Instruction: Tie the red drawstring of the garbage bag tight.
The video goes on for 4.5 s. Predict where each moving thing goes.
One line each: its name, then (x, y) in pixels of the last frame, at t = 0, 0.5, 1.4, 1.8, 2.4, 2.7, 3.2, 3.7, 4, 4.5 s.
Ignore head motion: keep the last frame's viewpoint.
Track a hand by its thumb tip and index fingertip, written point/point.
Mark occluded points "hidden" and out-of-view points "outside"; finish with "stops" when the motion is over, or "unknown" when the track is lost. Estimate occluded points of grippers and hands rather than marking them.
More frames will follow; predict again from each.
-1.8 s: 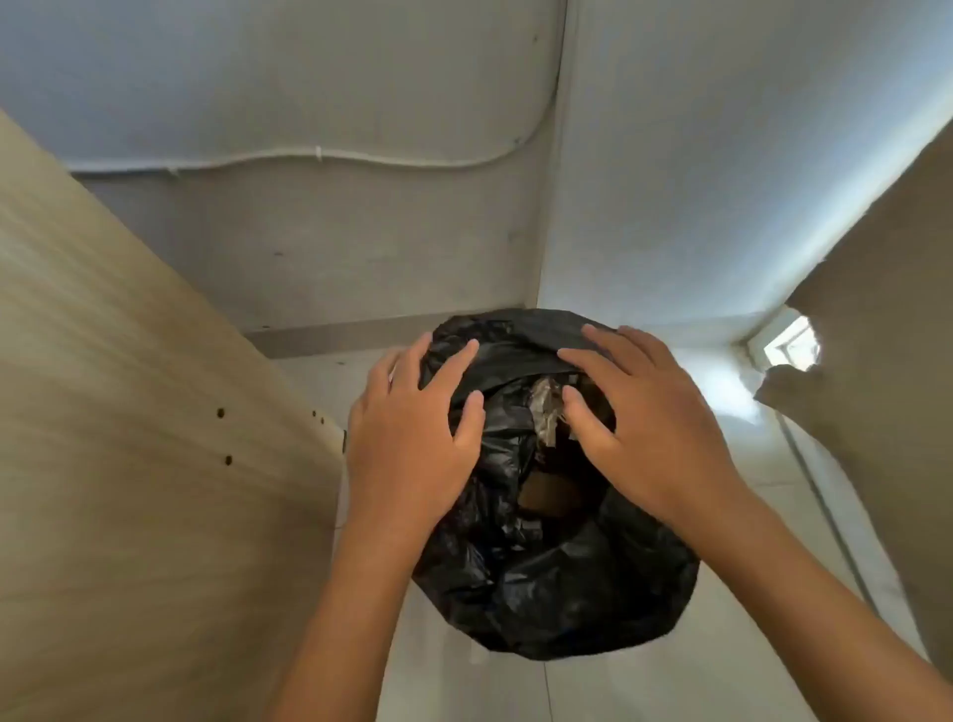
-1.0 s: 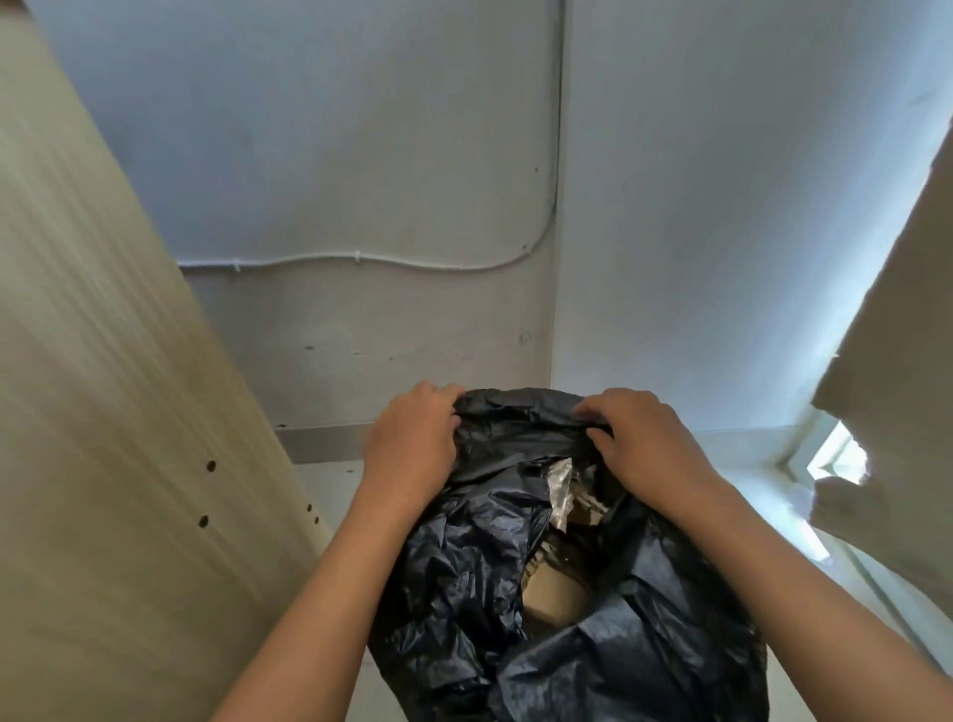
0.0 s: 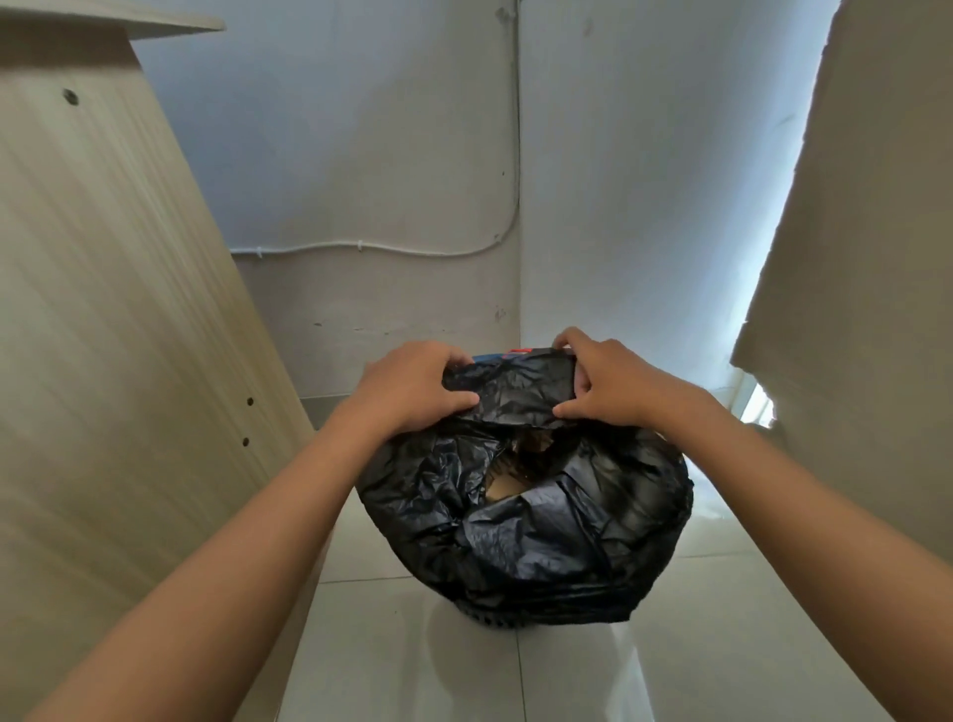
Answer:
black garbage bag with red drawstring: (526, 488) (524, 505) (520, 468) (499, 406) (510, 503) (517, 485) (562, 425) (519, 463) (521, 530) (524, 475)
left hand: (482, 396)/(474, 367) (454, 480)/(460, 471) (504, 453)/(503, 455) (466, 341)/(478, 301) (370, 458)/(370, 443) (385, 318)/(406, 324) (409, 237)/(451, 204) (418, 299)/(420, 283) (420, 416)/(414, 425) (419, 369)/(422, 387)
right hand: (550, 414)/(553, 353) (572, 513)/(580, 486) (562, 414)/(560, 427) (548, 381)/(538, 318) (607, 394)/(628, 386) (598, 339)/(608, 345) (656, 243)/(656, 227) (610, 238)/(623, 250) (580, 400)/(579, 428) (591, 371)/(589, 398)

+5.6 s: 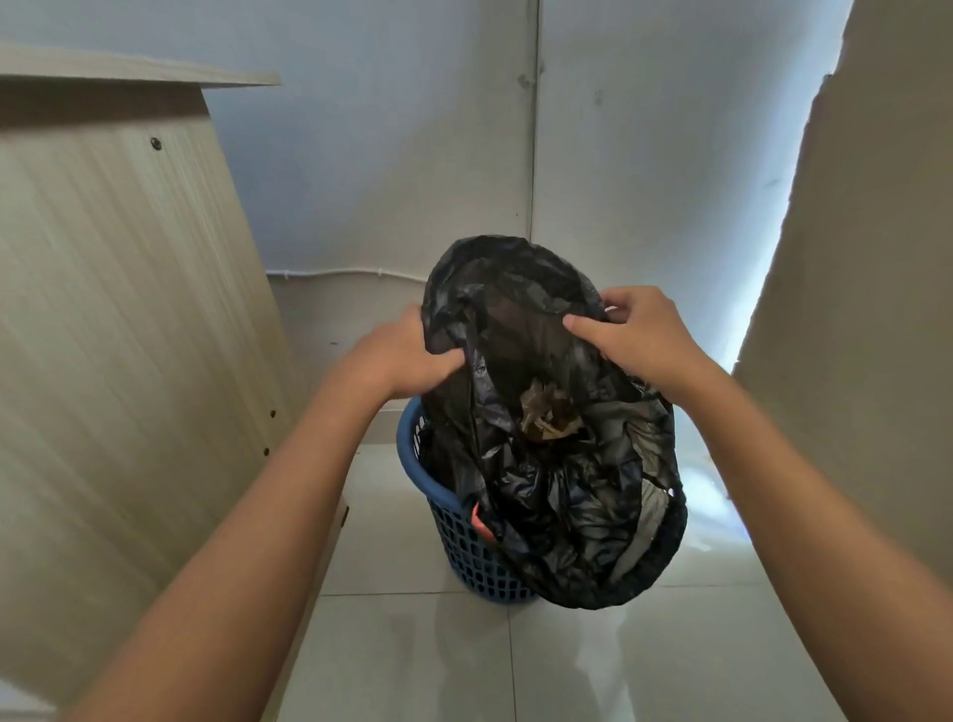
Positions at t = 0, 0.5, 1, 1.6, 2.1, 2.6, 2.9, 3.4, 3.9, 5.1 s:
black garbage bag with red drawstring: (543, 432) (551, 418) (546, 421) (560, 410) (534, 391) (535, 361) (538, 350) (526, 334) (529, 337) (522, 359)
left hand: (472, 352)/(431, 320) (489, 320)/(489, 324) (513, 308)/(487, 330) (516, 416)/(498, 395) (490, 287)/(489, 297) (424, 232)/(416, 248) (404, 173)/(397, 220) (472, 22)/(508, 24) outside (582, 85)/outside
right hand: (563, 313)/(569, 315) (555, 294)/(553, 320) (535, 331)/(552, 344) (554, 312)/(556, 321) (540, 323)/(542, 301) (590, 274)/(606, 270) (626, 164)/(625, 191) outside/(591, 51) outside (471, 220)/(485, 219)

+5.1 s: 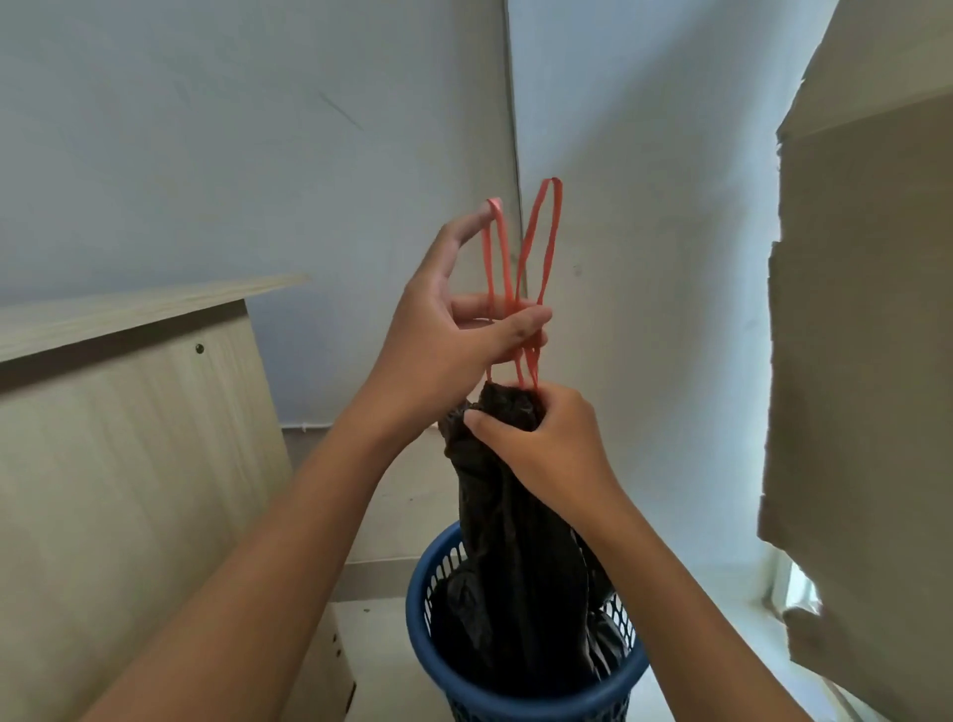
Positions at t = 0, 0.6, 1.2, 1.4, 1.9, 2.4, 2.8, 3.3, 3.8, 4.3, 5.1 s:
black garbage bag with red drawstring: (521, 551) (540, 565) (523, 582) (525, 571) (517, 566) (513, 548) (512, 554) (504, 564) (483, 586) (500, 597) (522, 604)
left hand: (549, 313)/(495, 209) (507, 309)/(434, 211) (486, 317)/(433, 238) (447, 321)/(389, 246) (457, 327)/(395, 250) (423, 319)/(352, 246) (444, 327)/(383, 239) (440, 325)/(396, 228) (418, 275)/(451, 278) (405, 273)/(427, 269) (508, 461)/(493, 477)
right hand: (466, 409)/(480, 404) (484, 401)/(531, 372) (461, 478)/(487, 470) (471, 483)/(488, 435) (507, 500)/(502, 480) (576, 451)/(529, 457) (582, 450)/(541, 428) (446, 426)/(433, 399) (394, 455)/(406, 467) (425, 487)/(434, 518) (525, 480)/(495, 498)

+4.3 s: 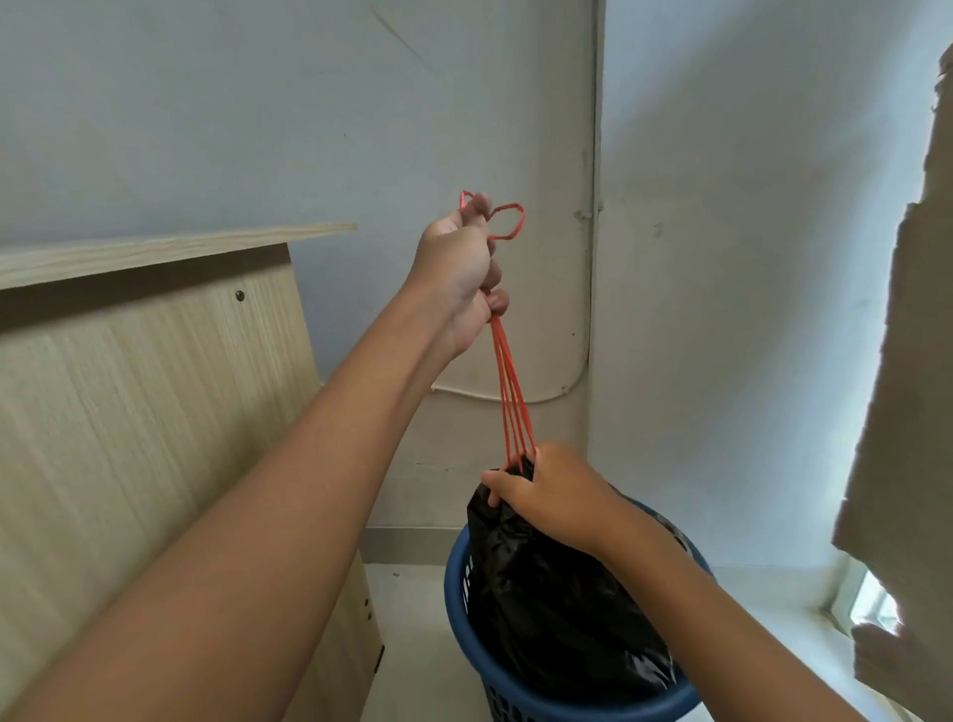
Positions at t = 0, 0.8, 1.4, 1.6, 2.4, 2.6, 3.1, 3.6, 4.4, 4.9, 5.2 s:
black garbage bag with red drawstring: (566, 598) (577, 600) (583, 613) (583, 614) (573, 589) (570, 591) (570, 566) (566, 575) (588, 574) (607, 568) (614, 571)
left hand: (471, 219)/(500, 212) (571, 442)/(549, 458) (588, 495)/(576, 506) (588, 500)/(578, 508) (491, 485)/(505, 490) (476, 497)/(486, 492) (445, 450)/(437, 437) (402, 465)/(399, 449) (409, 427)/(414, 415) (532, 317)/(562, 335) (634, 334)/(622, 327)
right hand: (479, 465)/(486, 499) (586, 464)/(548, 481) (571, 464)/(561, 495) (575, 468)/(568, 495) (609, 463)/(594, 477) (613, 469)/(607, 477) (634, 462)/(633, 458) (726, 469)/(720, 476) (781, 423)/(751, 436) (679, 307)/(648, 342) (613, 337)/(576, 330)

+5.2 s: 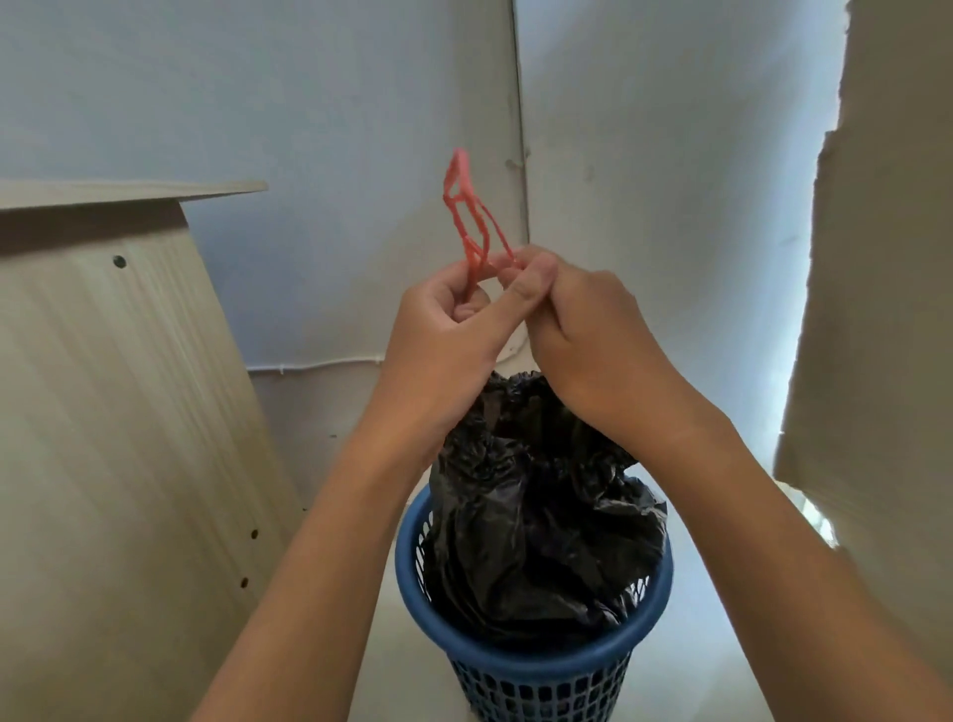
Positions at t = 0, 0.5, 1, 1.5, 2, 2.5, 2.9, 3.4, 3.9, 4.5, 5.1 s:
black garbage bag with red drawstring: (536, 514) (513, 519) (501, 509) (474, 497) (478, 529) (473, 551) (483, 564) (476, 557) (485, 553) (529, 559) (538, 552)
left hand: (539, 261)/(532, 259) (506, 234)/(528, 236) (453, 189)/(481, 212) (336, 192)/(366, 202) (449, 165)/(472, 215) (366, 144)/(394, 162) (389, 226)/(409, 239) (454, 289)/(448, 302) (428, 312)/(449, 305) (437, 386)/(460, 383) (521, 394)/(529, 405)
right hand: (524, 271)/(488, 269) (437, 353)/(461, 326) (433, 369)/(508, 313) (420, 452)/(426, 446) (384, 338)/(441, 286) (370, 415)/(375, 451) (388, 439)/(395, 467) (510, 375)/(478, 405) (500, 395)/(479, 399) (550, 398)/(554, 390) (537, 390)/(536, 401)

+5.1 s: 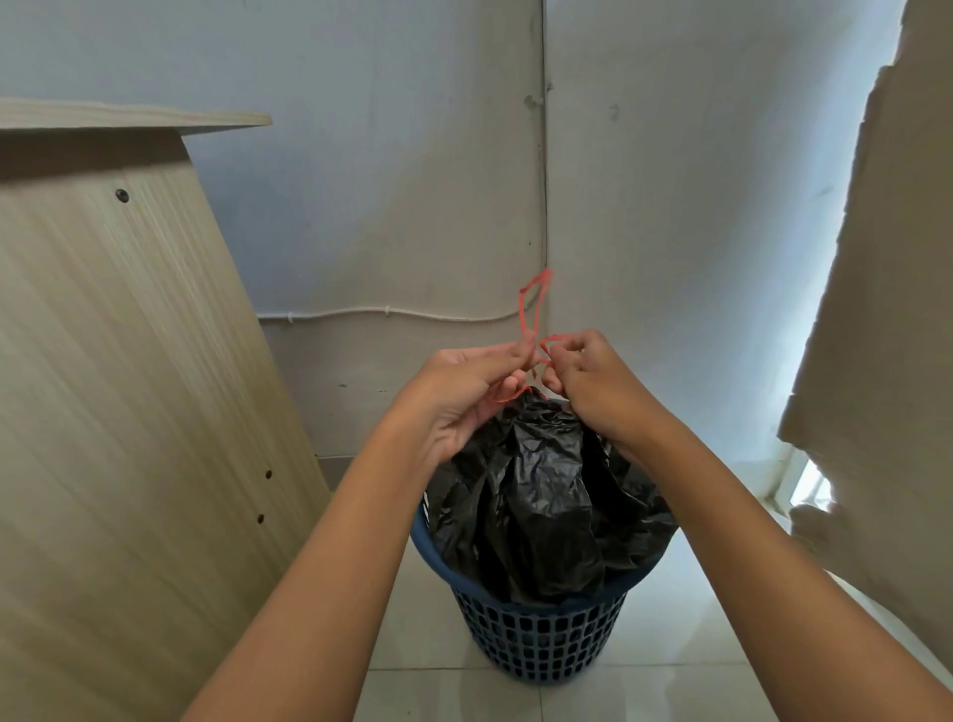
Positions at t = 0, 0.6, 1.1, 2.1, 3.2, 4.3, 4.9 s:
black garbage bag with red drawstring: (543, 499) (536, 501) (538, 493) (537, 499) (537, 478) (530, 507) (531, 505)
left hand: (534, 345)/(541, 357) (523, 352)/(525, 362) (502, 351)/(512, 343) (487, 365)/(504, 370) (458, 384)/(463, 396) (503, 347)/(502, 350) (486, 356)/(484, 357)
right hand: (549, 342)/(547, 354) (555, 358)/(538, 370) (551, 339)/(550, 363) (552, 332)/(541, 356) (614, 300)/(599, 310) (497, 378)/(484, 389) (497, 392)/(503, 358)

